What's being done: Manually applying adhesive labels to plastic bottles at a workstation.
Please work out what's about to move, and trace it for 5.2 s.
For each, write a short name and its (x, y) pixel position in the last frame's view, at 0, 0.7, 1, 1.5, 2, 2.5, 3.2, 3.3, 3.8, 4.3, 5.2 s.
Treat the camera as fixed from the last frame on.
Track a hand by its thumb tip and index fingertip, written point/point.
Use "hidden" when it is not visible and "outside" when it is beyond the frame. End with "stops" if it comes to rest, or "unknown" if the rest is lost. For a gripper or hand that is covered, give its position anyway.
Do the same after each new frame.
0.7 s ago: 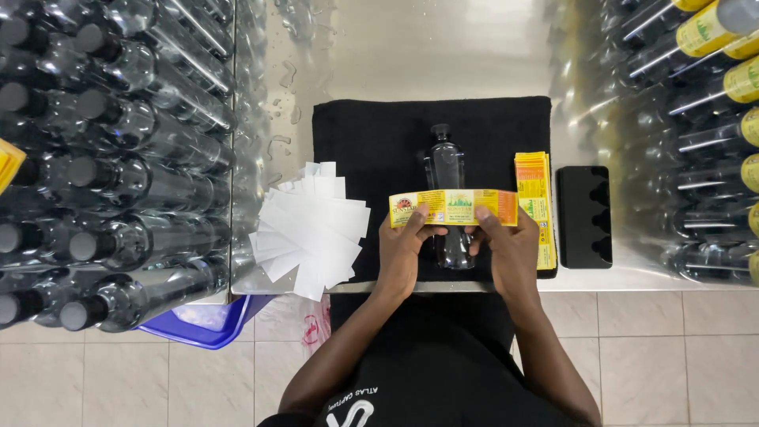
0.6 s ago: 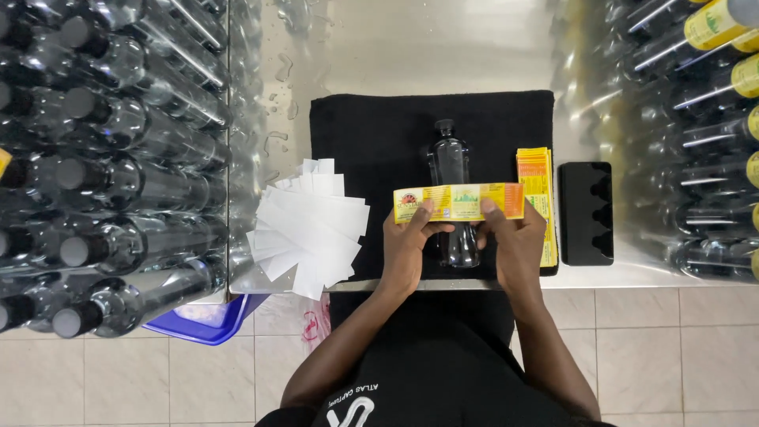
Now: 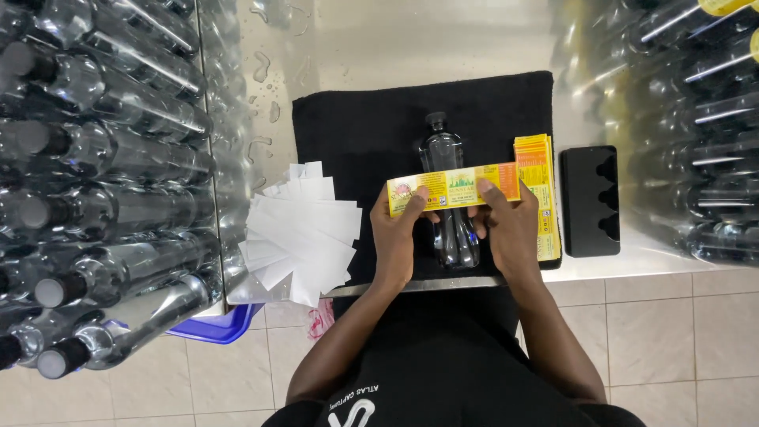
clear plastic bottle with black cap: (448, 190) (448, 190) (448, 190) (448, 190) (448, 190) (448, 190) (448, 190) (448, 190) (448, 191) (501, 192) (462, 245)
yellow adhesive label: (453, 189) (453, 183) (453, 182) (454, 183) (455, 182) (455, 182) (454, 182) (452, 182) (453, 190) (501, 223) (484, 268)
left hand: (427, 190)/(422, 184) (429, 185)/(421, 178) (430, 185)/(423, 179) (430, 186)/(423, 178) (430, 186)/(423, 178) (431, 186)/(423, 178) (437, 186)/(425, 183) (437, 185)/(426, 184) (439, 193)/(424, 168) (470, 253)/(418, 198) (474, 244)/(496, 222)
right hand: (483, 183)/(482, 184) (482, 178)/(481, 179) (483, 177)/(481, 179) (483, 175)/(481, 178) (484, 176)/(481, 178) (485, 175)/(482, 178) (476, 177)/(479, 184) (472, 177)/(478, 185) (473, 213)/(482, 184) (477, 264)/(488, 211) (456, 264)/(502, 237)

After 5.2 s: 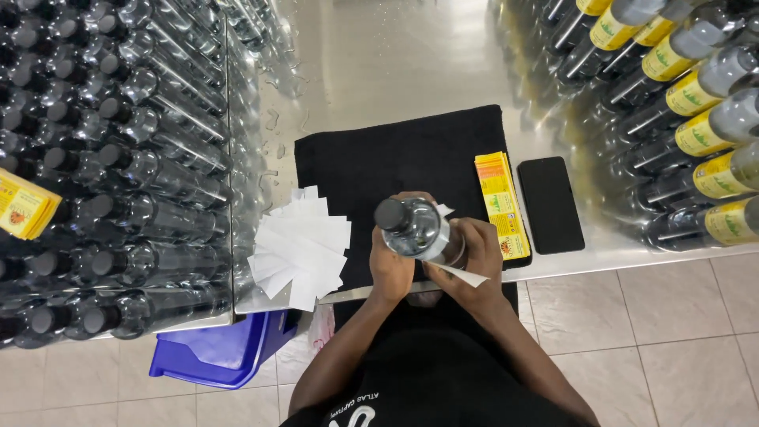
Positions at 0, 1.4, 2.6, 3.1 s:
clear plastic bottle with black cap: (427, 235) (435, 224) stops
yellow adhesive label: (439, 244) (439, 233) stops
left hand: (415, 209)/(435, 196) (467, 248)/(440, 171) (476, 241)/(449, 190) (486, 234)/(457, 195)
right hand: (426, 255)/(457, 223) (438, 280)/(435, 232) (429, 276)/(458, 235) (439, 270)/(469, 233)

